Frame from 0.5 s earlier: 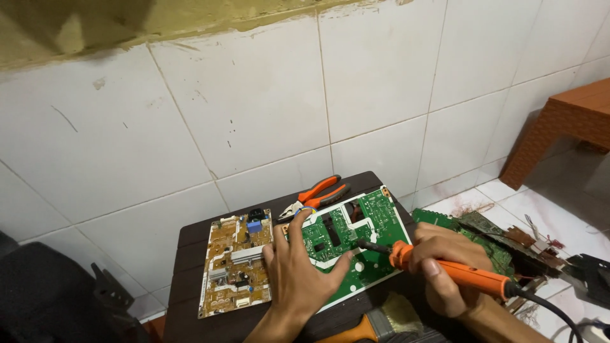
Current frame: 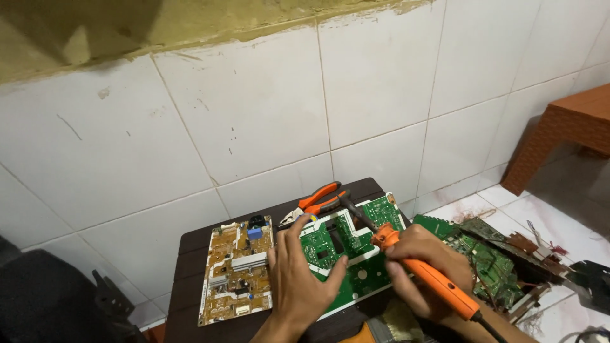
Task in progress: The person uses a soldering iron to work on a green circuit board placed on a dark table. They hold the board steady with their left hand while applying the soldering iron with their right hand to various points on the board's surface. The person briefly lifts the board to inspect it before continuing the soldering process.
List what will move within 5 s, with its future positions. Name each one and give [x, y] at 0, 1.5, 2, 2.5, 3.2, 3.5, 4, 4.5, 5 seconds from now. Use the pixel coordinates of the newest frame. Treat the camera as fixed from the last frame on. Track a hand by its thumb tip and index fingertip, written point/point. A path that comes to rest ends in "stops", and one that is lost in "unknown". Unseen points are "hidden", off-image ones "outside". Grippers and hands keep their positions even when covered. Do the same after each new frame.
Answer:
orange soldering iron: [408, 257] [404, 274] [409, 290] [406, 292] [402, 289] [398, 293] [391, 308] [400, 296] [406, 290]
left hand: [346, 258]/[309, 216] [327, 255]/[313, 217] stops
right hand: [392, 257]/[388, 255] [390, 279]/[389, 285] [397, 302]/[390, 306] [395, 300]/[387, 304] [392, 297]/[383, 302] [390, 304]/[382, 306] [378, 318]/[378, 318] [391, 307]/[385, 311] [398, 304]/[388, 306]

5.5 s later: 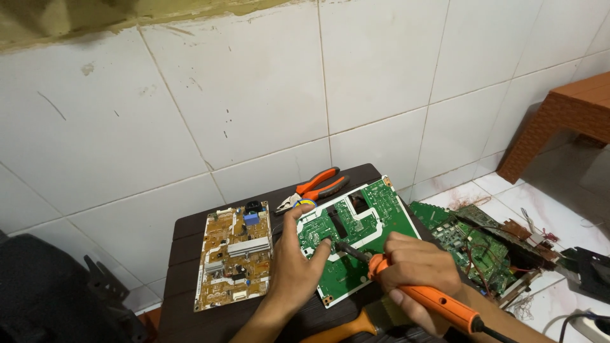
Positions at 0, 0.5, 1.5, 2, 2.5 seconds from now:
orange soldering iron: [400, 281] [405, 274] [455, 188] outside hidden
left hand: [329, 241]/[312, 207] [329, 240]/[312, 207] [329, 237]/[307, 207] [336, 242]/[320, 214] [345, 253]/[333, 213]
right hand: [394, 293]/[387, 297] [398, 290]/[389, 292] [443, 199]/[435, 170] outside outside

